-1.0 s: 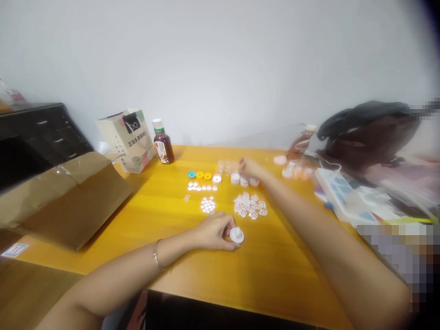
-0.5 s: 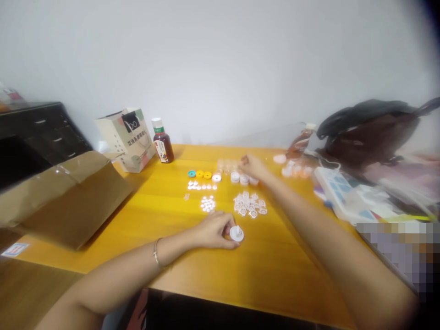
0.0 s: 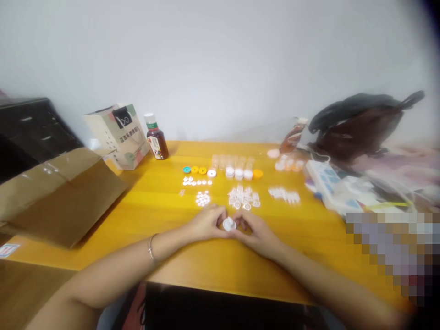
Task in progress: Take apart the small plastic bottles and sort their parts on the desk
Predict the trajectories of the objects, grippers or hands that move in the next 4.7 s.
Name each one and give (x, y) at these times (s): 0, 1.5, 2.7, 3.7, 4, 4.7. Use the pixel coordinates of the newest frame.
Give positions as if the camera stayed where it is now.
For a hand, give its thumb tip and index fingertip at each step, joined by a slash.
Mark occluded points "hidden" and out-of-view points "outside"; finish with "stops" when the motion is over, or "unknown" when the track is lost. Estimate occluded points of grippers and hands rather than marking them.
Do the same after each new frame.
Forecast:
small white plastic stem: (230, 222) (235, 219) (233, 194) (235, 202) stops
left hand: (234, 236)/(222, 224) (232, 232)/(225, 224) (233, 198)/(235, 193) (233, 205)/(237, 199) stops
right hand: (233, 227)/(233, 225) (236, 220)/(234, 225) (237, 197)/(235, 200) (238, 198)/(235, 205) (240, 202)/(236, 207) (242, 193)/(243, 199)

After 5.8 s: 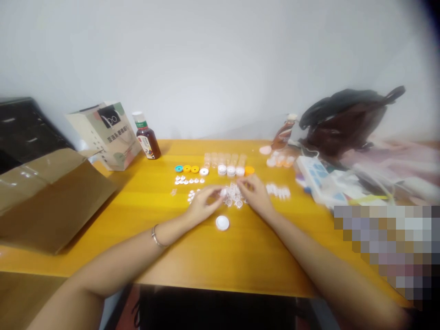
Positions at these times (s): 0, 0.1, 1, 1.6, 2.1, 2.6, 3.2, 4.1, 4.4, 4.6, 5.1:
small white plastic stem: (223, 193) (222, 192) (225, 194) (224, 196) (224, 196) (221, 194) (222, 194) (219, 194) (220, 194) (222, 194) (260, 179)
left hand: (223, 198)/(225, 189) (222, 195)/(224, 188) (224, 196)/(221, 188) (220, 195)/(223, 198) (221, 196)/(225, 202) (222, 193)/(223, 200) (223, 194)/(225, 201) (220, 191)/(222, 198) (220, 191)/(222, 198) (220, 192)/(222, 199) (227, 207)/(227, 206)
right hand: (239, 182)/(235, 184) (235, 186)/(231, 186) (227, 198)/(229, 198) (225, 200)/(226, 197) (226, 196)/(231, 200) (229, 191)/(228, 197) (227, 192)/(229, 195) (237, 184)/(236, 187) (236, 184)/(235, 182) (226, 197)/(224, 187) (261, 176)/(261, 180)

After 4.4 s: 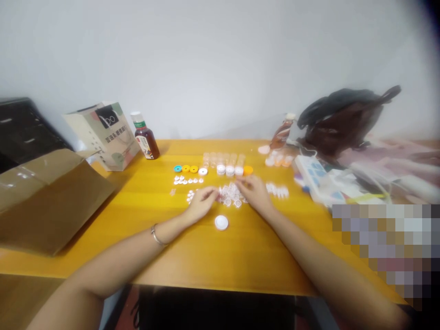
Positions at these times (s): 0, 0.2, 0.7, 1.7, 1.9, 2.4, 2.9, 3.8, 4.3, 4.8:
white round plastic bottle part: (221, 223) (221, 223) (221, 223) (220, 216) (222, 214) (223, 215) (225, 213) (247, 184) (255, 173) (257, 172)
small white plastic stem: (219, 193) (221, 193) (259, 178) hidden hidden hidden hidden hidden hidden hidden
left hand: (218, 191)/(221, 198) (219, 191)/(221, 198) (226, 206)/(226, 206) (229, 230)/(229, 210) (229, 231)/(228, 208) (225, 227)/(226, 206) (226, 224)/(226, 205) stops
right hand: (235, 183)/(234, 181) (225, 197)/(223, 186) (260, 176)/(260, 179) (279, 180)/(286, 185) (269, 172)/(271, 179) (224, 226)/(226, 211) (227, 217)/(228, 212) unknown

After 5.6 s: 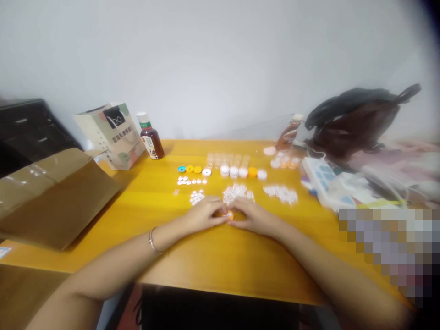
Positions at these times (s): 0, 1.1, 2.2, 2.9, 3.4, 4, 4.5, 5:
left hand: (230, 218)/(225, 216) (226, 214)/(222, 214) (199, 192)/(198, 192) (198, 187)/(197, 188) (198, 193)/(198, 195) (212, 200)/(214, 199) (230, 216)/(229, 212) (232, 214)/(227, 211)

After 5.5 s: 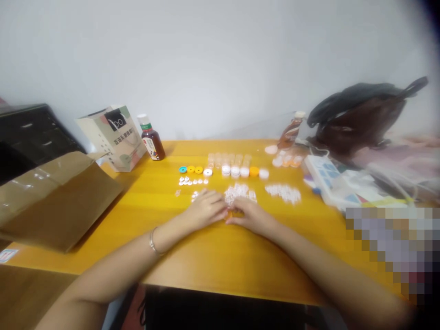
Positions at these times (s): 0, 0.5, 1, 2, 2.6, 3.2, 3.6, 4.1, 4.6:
left hand: (225, 208)/(224, 206) (200, 191)/(195, 193) (203, 196)/(199, 196) (224, 213)/(225, 211) (224, 213)/(226, 212) (226, 213)/(226, 211) (226, 211)/(226, 211) (181, 186)/(181, 189) (178, 189)/(176, 193)

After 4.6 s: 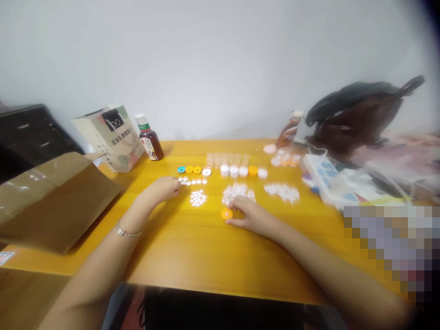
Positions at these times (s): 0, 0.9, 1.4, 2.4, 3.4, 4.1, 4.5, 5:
orange plastic disc: (227, 214) (228, 210) (187, 172) (173, 170) (171, 170) (171, 170) hidden hidden
small white plastic plug: hidden hidden (226, 216) (226, 216) (227, 214) (211, 195) (186, 178) (187, 179)
small clear-capped plastic bottle: hidden (275, 161) (275, 161) (275, 161) (276, 160) (273, 156) (222, 217) (218, 224)
left hand: (176, 189)/(174, 194) (224, 206)/(223, 207) (189, 174)/(188, 174) (170, 170)/(168, 170) (226, 219)/(230, 216) (209, 196)/(211, 196) (188, 174)/(189, 175) (190, 175)/(191, 176)
right hand: (229, 220)/(232, 214) (228, 216)/(230, 209) (229, 211)/(227, 202) (231, 203)/(231, 201) (275, 159)/(279, 153) (270, 158)/(275, 150) (229, 221)/(225, 208) (221, 228)/(218, 214)

